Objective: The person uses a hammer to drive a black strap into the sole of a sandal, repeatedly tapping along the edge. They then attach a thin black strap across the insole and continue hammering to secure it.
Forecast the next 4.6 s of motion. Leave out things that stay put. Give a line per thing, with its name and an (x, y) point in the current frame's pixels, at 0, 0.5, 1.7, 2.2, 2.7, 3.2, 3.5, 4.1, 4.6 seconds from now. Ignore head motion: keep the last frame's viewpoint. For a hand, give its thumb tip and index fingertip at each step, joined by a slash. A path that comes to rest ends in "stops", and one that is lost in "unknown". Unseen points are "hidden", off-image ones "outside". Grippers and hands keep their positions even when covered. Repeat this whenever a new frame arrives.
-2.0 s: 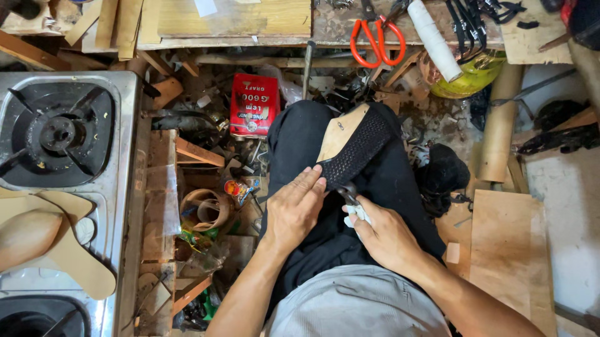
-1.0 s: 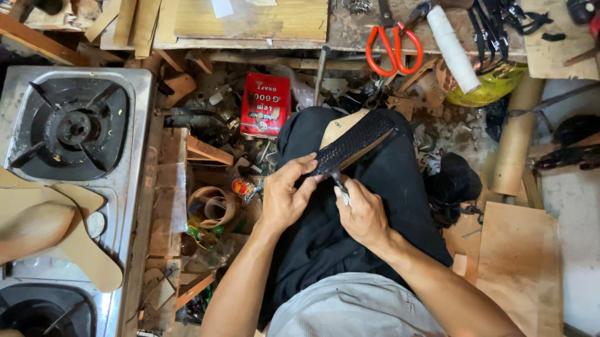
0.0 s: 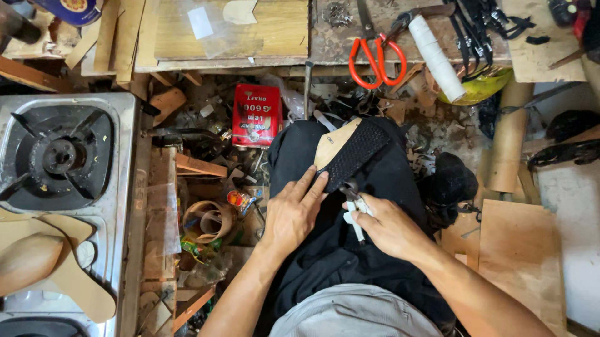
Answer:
black mesh shoe on wooden last: (343, 157) (340, 164) (350, 162) (379, 182) (343, 173) (339, 169) (334, 172) (356, 184) (338, 174)
lasting pliers with white-wrapped handles: (355, 208) (346, 200) (348, 193) (452, 188) (420, 242) (417, 240) (471, 214) (411, 253) (431, 260)
left hand: (321, 199)/(325, 173) (308, 190)/(313, 169) (321, 185)/(318, 166) (328, 200)/(338, 167) (315, 168)/(323, 154) (305, 166)/(310, 152) (291, 155)/(313, 150) (305, 158)/(326, 157) (284, 150)/(309, 146)
right hand: (355, 212)/(348, 202) (341, 203)/(341, 190) (343, 199)/(352, 199) (456, 150)/(431, 159) (394, 232)/(411, 212) (385, 230)/(411, 205) (433, 210)/(439, 187) (402, 224)/(395, 220) (411, 246)/(406, 225)

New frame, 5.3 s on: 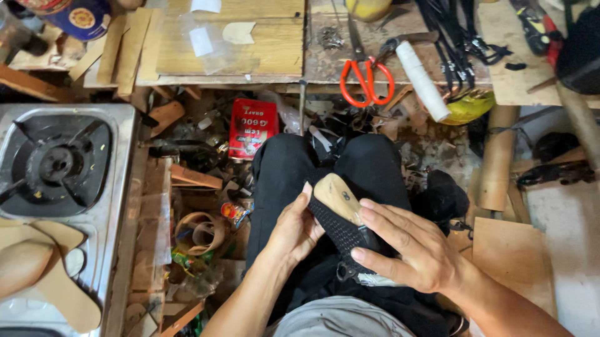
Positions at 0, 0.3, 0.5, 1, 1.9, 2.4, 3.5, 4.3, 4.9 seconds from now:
black mesh shoe on wooden last: (343, 219) (345, 223) (372, 198) (330, 199) (354, 215) (359, 215) (353, 219) (354, 218) (356, 224)
lasting pliers with white-wrapped handles: (371, 278) (371, 278) (371, 278) (371, 278) (404, 223) (397, 197) (379, 198) (383, 201) (394, 199)
left hand: (305, 186)/(329, 190) (313, 189)/(334, 192) (310, 192)/(330, 193) (311, 187)/(306, 164) (366, 204)/(357, 171) (370, 209)/(362, 167) (369, 184)/(370, 161) (373, 182)/(375, 160) (376, 189)/(376, 162)
right hand: (367, 248)/(355, 244) (360, 255)/(353, 251) (392, 222)/(409, 220) (375, 244)/(381, 221) (395, 243)/(388, 226) (418, 216)/(388, 184) (394, 213)/(386, 182) (394, 216)/(391, 182) (404, 216)/(397, 180)

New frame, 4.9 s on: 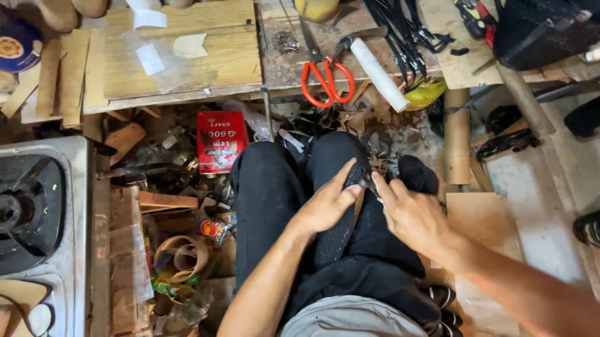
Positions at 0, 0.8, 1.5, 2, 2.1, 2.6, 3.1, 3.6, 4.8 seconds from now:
black mesh shoe on wooden last: (343, 221) (341, 218) (348, 219) (351, 221) (349, 221) (359, 210) (342, 223) (334, 225) (328, 207)
lasting pliers with white-wrapped handles: (377, 193) (370, 196) (371, 200) (376, 208) (370, 207) (390, 220) (369, 227) (349, 224) (368, 263)
hammer with white-wrapped handle: (375, 69) (375, 69) (375, 69) (375, 69) (375, 69) (375, 69) (375, 69) (375, 69) (466, 105)
left hand: (357, 184)/(352, 158) (350, 180)/(356, 159) (357, 178)/(359, 160) (359, 184)/(361, 163) (354, 188)/(356, 166) (357, 207)/(358, 174) (342, 208)/(345, 177) (322, 212)/(325, 178) (299, 146)/(332, 154)
right hand: (387, 205)/(375, 172) (373, 207)/(373, 174) (371, 213)/(374, 178) (378, 221)/(381, 184) (371, 222)/(375, 186) (392, 229)/(381, 216) (373, 239)/(370, 209) (357, 239)/(350, 206) (450, 101)/(487, 68)

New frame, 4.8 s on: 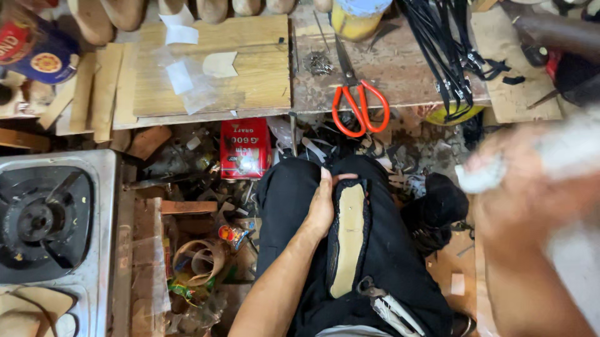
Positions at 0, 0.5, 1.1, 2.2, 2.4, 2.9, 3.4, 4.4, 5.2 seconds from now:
black mesh shoe on wooden last: (349, 236) (349, 238) (347, 244) (330, 253) (333, 254) (354, 259) (386, 274) (332, 233) (340, 240)
lasting pliers with white-wrapped handles: (388, 305) (388, 305) (388, 305) (388, 305) (380, 309) (448, 299) (444, 302) (370, 240) (386, 272)
hammer with white-wrapped handle: (525, 161) (428, 212) (394, 223) (413, 90) stops
left hand: (323, 170)/(357, 178) (323, 170)/(357, 174) (312, 166)/(358, 170) (326, 210)/(325, 194) (332, 218)/(326, 187) (360, 254)/(355, 218) (391, 280)/(386, 239) (309, 240)/(315, 198) (345, 249)/(335, 210)
right hand: (505, 154)/(557, 121) (404, 230)/(405, 210) (388, 244)/(394, 214) (369, 266)/(370, 254) (372, 318)/(370, 285) (430, 317)/(400, 256) (439, 313)/(421, 303) (373, 235)/(349, 201) (390, 274)/(369, 247)

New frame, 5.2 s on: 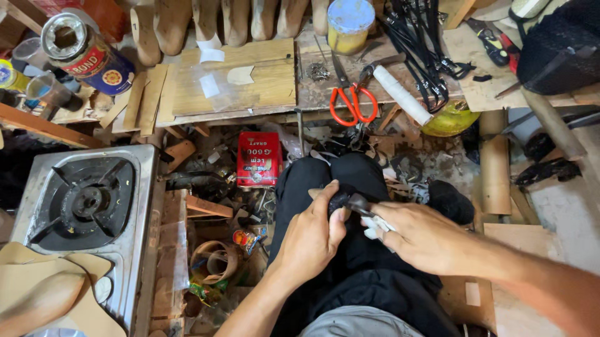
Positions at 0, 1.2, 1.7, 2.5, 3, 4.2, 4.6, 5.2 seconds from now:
black mesh shoe on wooden last: (337, 206) (329, 212) (330, 214) (329, 222) (325, 216) (325, 216) (323, 216) (319, 211)
lasting pliers with white-wrapped handles: (373, 221) (351, 232) (348, 247) (350, 273) (345, 253) (345, 249) (342, 246) (330, 234)
left hand: (342, 213)/(333, 182) (327, 216)/(326, 188) (322, 227)/(321, 202) (320, 248)/(317, 219) (311, 232)/(313, 207) (312, 235)/(313, 212) (306, 230)/(308, 210) (297, 224)/(300, 205)
right hand: (382, 235)/(363, 215) (353, 242)/(344, 206) (346, 252)/(339, 218) (355, 281)/(338, 283) (335, 259)/(340, 265) (347, 259)/(354, 259) (342, 255)/(345, 251) (336, 241)/(331, 238)

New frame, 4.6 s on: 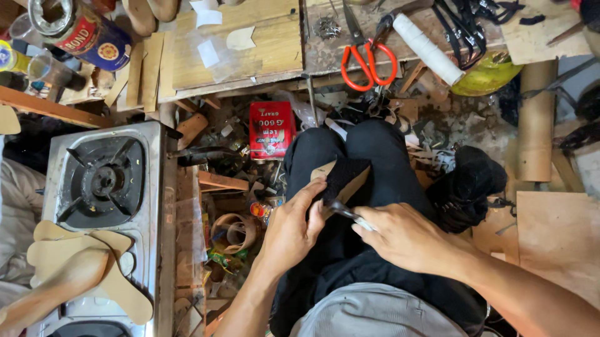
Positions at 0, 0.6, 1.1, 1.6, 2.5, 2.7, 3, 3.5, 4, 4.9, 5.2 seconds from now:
black mesh shoe on wooden last: (337, 189) (333, 184) (320, 197) (363, 195) (365, 201) (364, 195) (365, 193) (365, 197) (366, 194) (363, 187) (366, 183)
lasting pliers with white-wrapped handles: (358, 220) (345, 207) (367, 248) (372, 243) (372, 243) (372, 243) (372, 243) (372, 243) (372, 243) (372, 243) (350, 258)
hammer with white-wrapped handle: (423, 45) (423, 45) (423, 45) (417, 39) (458, 190) (416, 171) (489, 172) (402, 164) (405, 147) (426, 44) (426, 44)
left hand: (319, 205)/(321, 183) (309, 197)/(312, 178) (294, 185)/(307, 178) (367, 136)/(365, 133) (375, 144)/(376, 139) (362, 135)/(375, 138) (346, 123)/(377, 140) (345, 122)/(378, 140) (332, 118)/(381, 130) (357, 121)/(375, 123) (359, 123)/(378, 129)
right hand: (358, 230)/(361, 225) (351, 215)/(347, 211) (366, 248)/(370, 236) (413, 64)/(425, 31) (425, 206)/(423, 198) (414, 197)/(420, 173) (436, 180)/(446, 164) (403, 183)/(412, 162) (405, 172)/(410, 152) (392, 97)/(391, 84) (348, 262)/(338, 249)

